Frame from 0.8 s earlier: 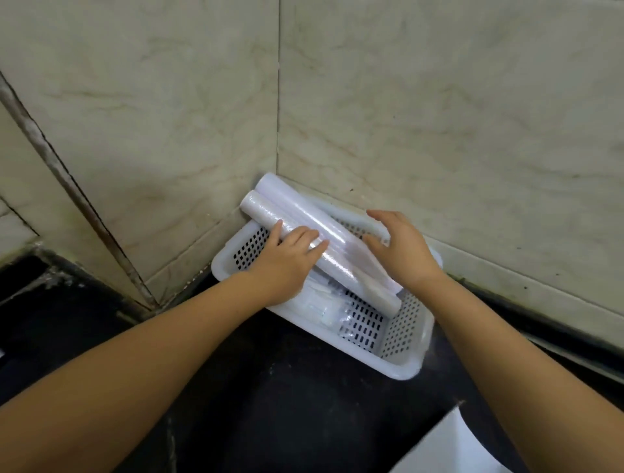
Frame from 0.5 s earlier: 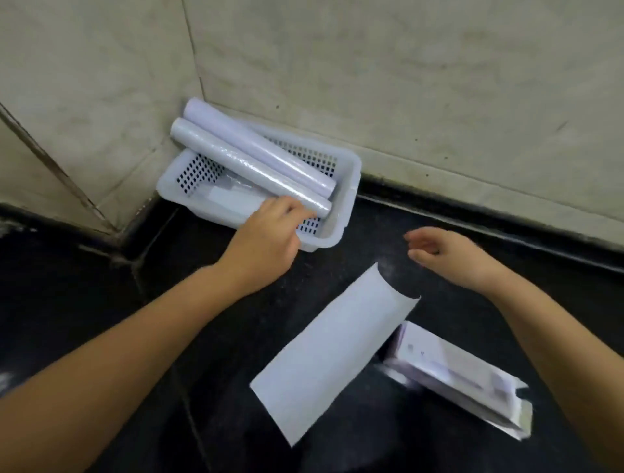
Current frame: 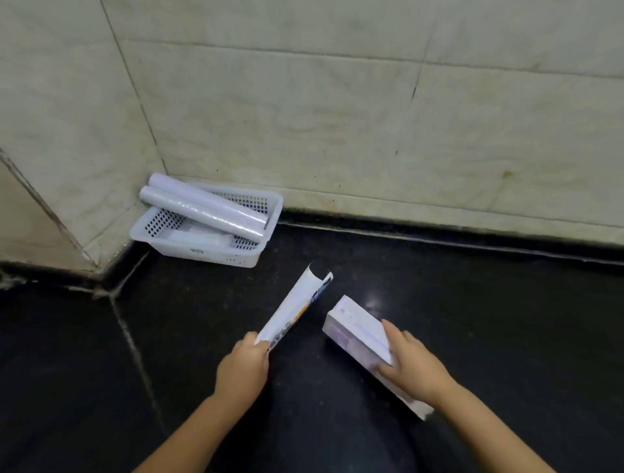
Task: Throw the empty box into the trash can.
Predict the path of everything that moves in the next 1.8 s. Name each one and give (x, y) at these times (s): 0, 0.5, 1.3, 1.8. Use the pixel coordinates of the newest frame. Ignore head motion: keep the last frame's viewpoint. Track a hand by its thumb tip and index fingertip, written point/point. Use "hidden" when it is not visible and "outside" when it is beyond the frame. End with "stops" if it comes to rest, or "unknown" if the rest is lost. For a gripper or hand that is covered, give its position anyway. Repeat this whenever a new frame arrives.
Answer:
curled white printed paper wrapper: (286, 314) (523, 405) hidden hidden
long pale purple cardboard box: (375, 353) outside hidden hidden
left hand: (268, 349)/(267, 341) (492, 437)/(483, 418) unknown
right hand: (373, 361)/(382, 316) outside unknown

